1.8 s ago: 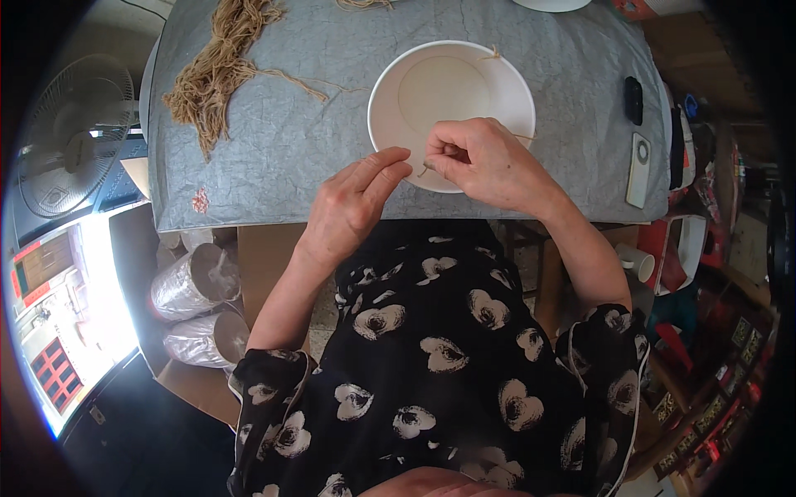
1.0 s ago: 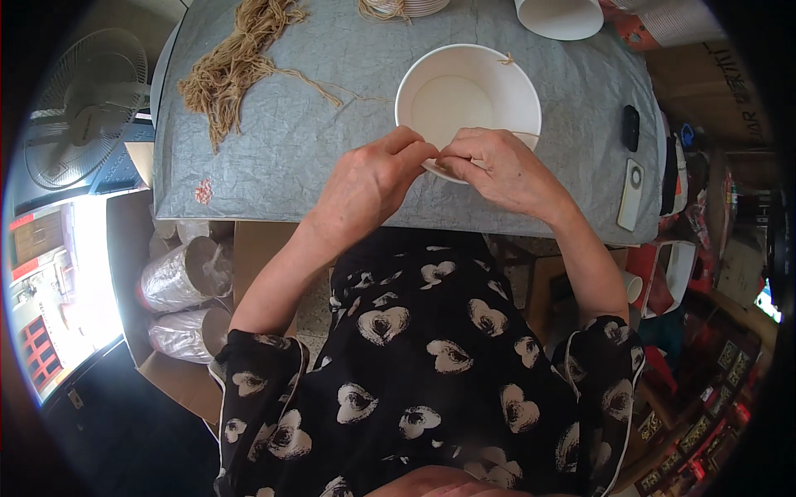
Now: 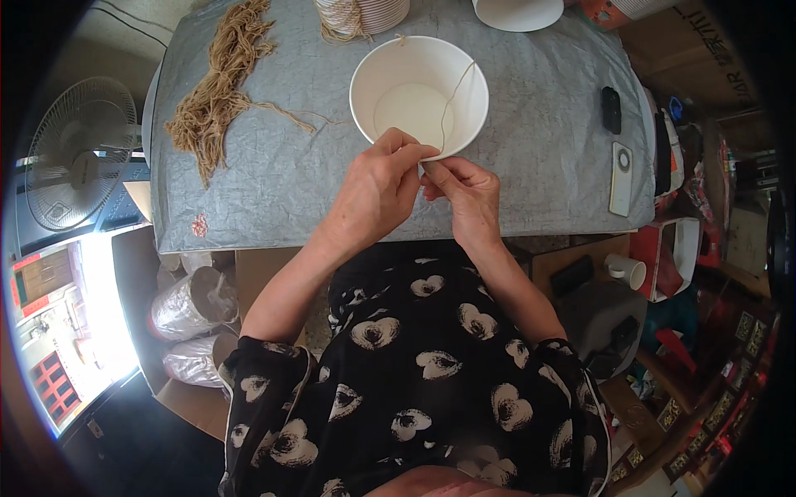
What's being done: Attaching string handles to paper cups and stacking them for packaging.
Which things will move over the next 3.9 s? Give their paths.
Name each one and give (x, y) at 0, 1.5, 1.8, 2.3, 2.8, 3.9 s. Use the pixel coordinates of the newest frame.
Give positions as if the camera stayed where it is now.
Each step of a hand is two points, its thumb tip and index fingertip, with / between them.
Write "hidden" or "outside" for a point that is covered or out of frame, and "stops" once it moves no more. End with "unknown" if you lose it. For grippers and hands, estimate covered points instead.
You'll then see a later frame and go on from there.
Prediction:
orange printed paper bucket: (419, 97) (421, 95) (415, 95) (397, 105) (378, 109) (435, 132)
piece of jute string: (446, 109) (461, 126) (450, 109) (416, 123) (405, 105) (423, 121)
left hand: (415, 167)/(432, 155) (437, 158)/(433, 157) (432, 162)/(438, 134) (407, 122)/(416, 87) (404, 130)/(399, 77) (402, 132)/(408, 134)
right hand: (429, 164)/(422, 165) (470, 177)/(462, 174) (463, 168)/(465, 157) (438, 184)/(438, 177) (438, 140)/(442, 135) (432, 115)/(446, 119)

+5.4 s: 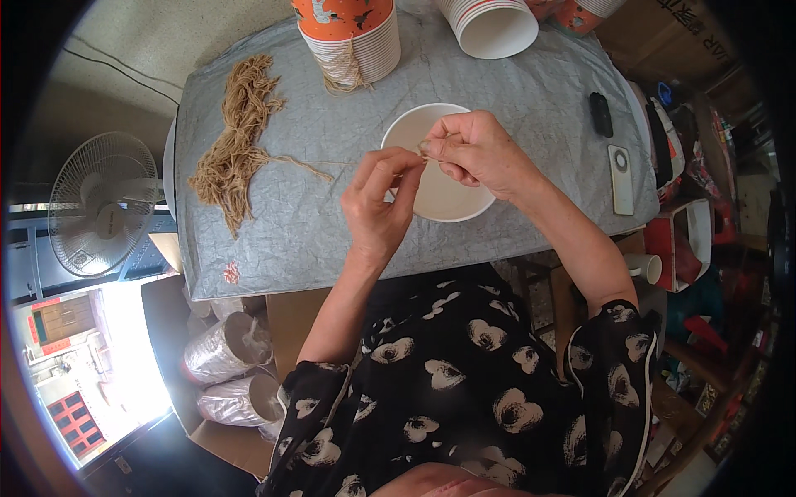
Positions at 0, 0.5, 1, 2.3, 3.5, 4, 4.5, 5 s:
piece of jute string: (425, 157) (430, 166) (434, 172) (441, 178) (443, 186) stops
left hand: (417, 167)/(414, 156) (417, 169)/(417, 160) (423, 175)/(425, 167) (435, 186)/(434, 177) (440, 197)/(433, 193) (437, 191)/(432, 187) stops
right hand: (422, 146)/(430, 155) (440, 181)/(440, 167) (443, 180)/(445, 175) (450, 173)/(443, 171) (447, 189)/(450, 191) (460, 179)/(458, 186) (455, 178)/(452, 181) (453, 171)/(455, 183)

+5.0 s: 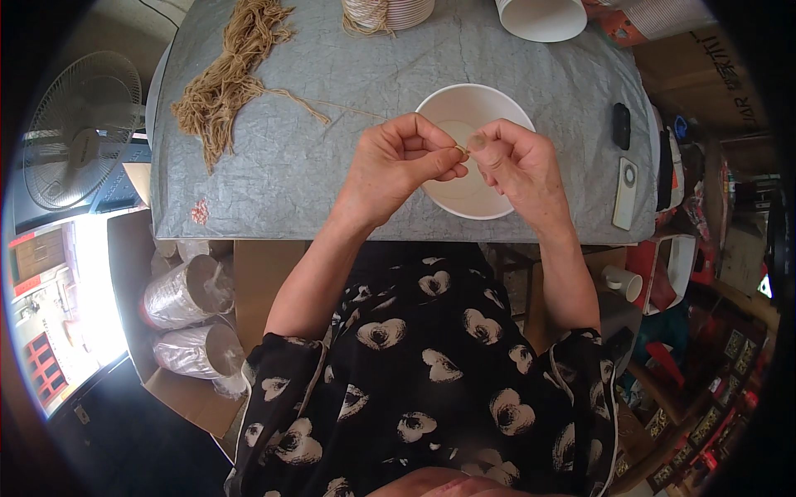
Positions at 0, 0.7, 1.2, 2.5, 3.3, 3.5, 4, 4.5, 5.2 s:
orange printed paper bucket: (474, 150) (474, 150) (474, 150) (483, 100) (540, 37) (538, 36) outside hidden outside
piece of jute string: (465, 150) (467, 147) (471, 140) (375, 62) (371, 19) (353, 14) outside outside outside
left hand: (455, 153)/(449, 149) (452, 150)/(451, 132) (454, 148)/(457, 128) (430, 131)/(435, 116) (338, 4)/outside outside outside unknown
right hand: (476, 139)/(472, 152) (478, 137)/(473, 146) (481, 123)/(478, 133) (503, 24)/outside (630, 103)/(599, 47) (637, 109)/(602, 34) (696, 60)/outside unknown

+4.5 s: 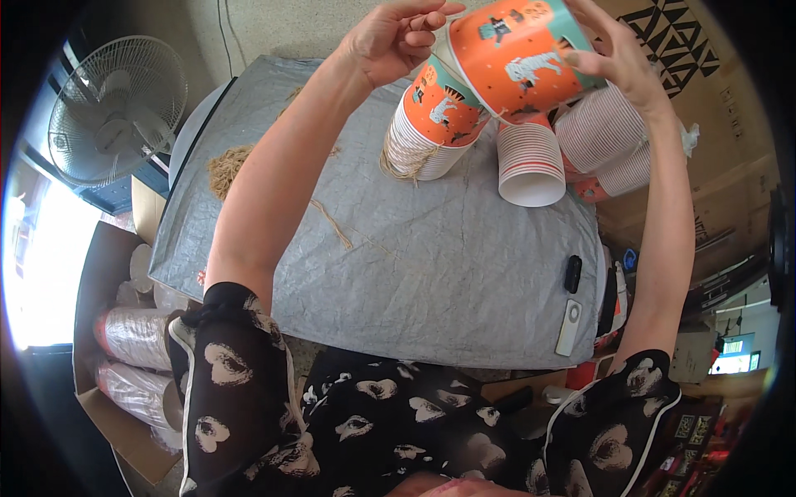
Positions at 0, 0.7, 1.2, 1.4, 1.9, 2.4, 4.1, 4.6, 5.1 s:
orange printed paper bucket: (522, 57) (483, 76) (464, 103) (456, 105) (449, 108) (458, 104) (456, 121) stops
orange printed paper bucket: (532, 186) (532, 186) (532, 186) (532, 186) (532, 186) (532, 186) (526, 211) (476, 276) (454, 287)
piece of jute string: (454, 77) (461, 102) (445, 126) (434, 140) (430, 150) (436, 156) hidden hidden hidden
left hand: (422, 0)/(448, 2) (445, 41)/(454, 49) (432, 84)/(439, 85) (430, 98)/(434, 96) (423, 107)/(425, 104) (390, 126)/(388, 122) (501, 198)/(497, 185) (435, 250)/(434, 262) (425, 281)/(431, 266)
right hand: (621, 103)/outside (491, 38)/outside (469, 72)/(460, 21) (464, 83)/(454, 29) (453, 88)/(447, 34) (463, 90)/(480, 36) (551, 223)/(558, 207) (487, 312)/(512, 249) (429, 307)/(490, 265)

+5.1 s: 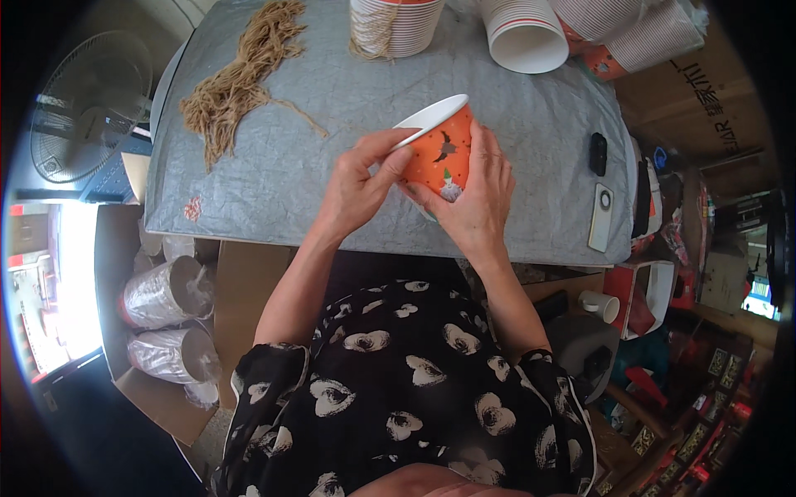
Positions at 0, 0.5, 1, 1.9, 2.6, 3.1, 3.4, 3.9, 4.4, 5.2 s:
orange printed paper bucket: (439, 152) (421, 165) (417, 165) (420, 163) (420, 163) (418, 164) (410, 166) (468, 183) (465, 141) (465, 138)
piece of jute string: (353, 124) (353, 124) (353, 124) (353, 124) (353, 124) (353, 124) (353, 124) (353, 124) (353, 124) (368, 199)
left hand: (400, 146)/(408, 131) (393, 159)/(401, 144) (396, 160)/(401, 147) (392, 151)/(399, 142) (393, 150)/(400, 143) (390, 152)/(397, 152) (351, 140)/(360, 138) (198, 187)/(197, 183) (346, 163)/(346, 152) (405, 229)/(402, 222)
right hand: (418, 183)/(482, 123) (414, 184)/(458, 117) (408, 186)/(450, 120) (410, 186)/(451, 117) (408, 187)/(450, 121) (408, 187)/(450, 120) (413, 182)/(454, 116) (464, 231)/(535, 174) (449, 191)/(504, 167) (416, 219)/(404, 215)

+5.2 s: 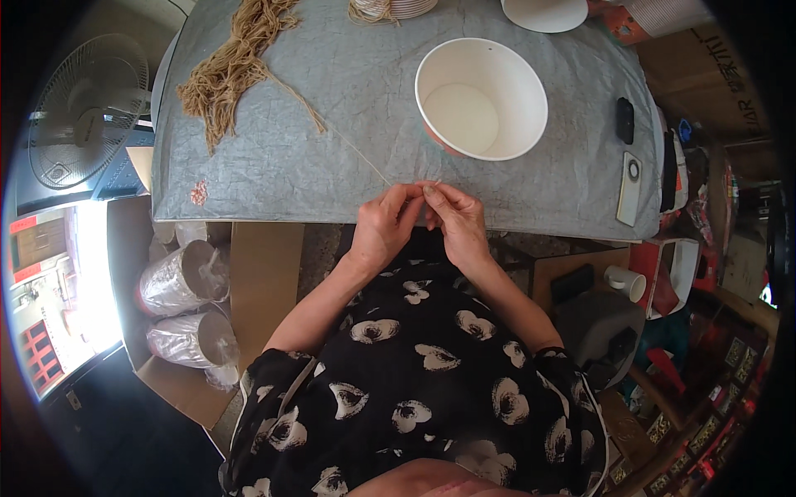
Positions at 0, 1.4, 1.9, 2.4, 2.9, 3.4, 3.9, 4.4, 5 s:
orange printed paper bucket: (480, 99) (480, 99) (480, 99) (466, 131) (465, 145) (467, 145) (468, 118) (469, 99) (415, 73)
piece of jute string: (376, 169) (414, 156) (528, 169) (487, 176) (470, 194) (468, 186) (466, 179) (494, 170) (438, 140)
left hand: (418, 200)/(415, 193) (465, 197)/(472, 192) (477, 172)/(479, 151) (411, 200)/(433, 183) (413, 214)/(431, 198) (416, 215)/(431, 199) (430, 187)/(442, 170) (462, 166)/(475, 157) (423, 132)/(431, 124)
right hand: (430, 189)/(417, 186) (499, 200)/(493, 198) (548, 175)/(543, 171) (496, 166)/(500, 172) (486, 182)/(494, 190) unknown

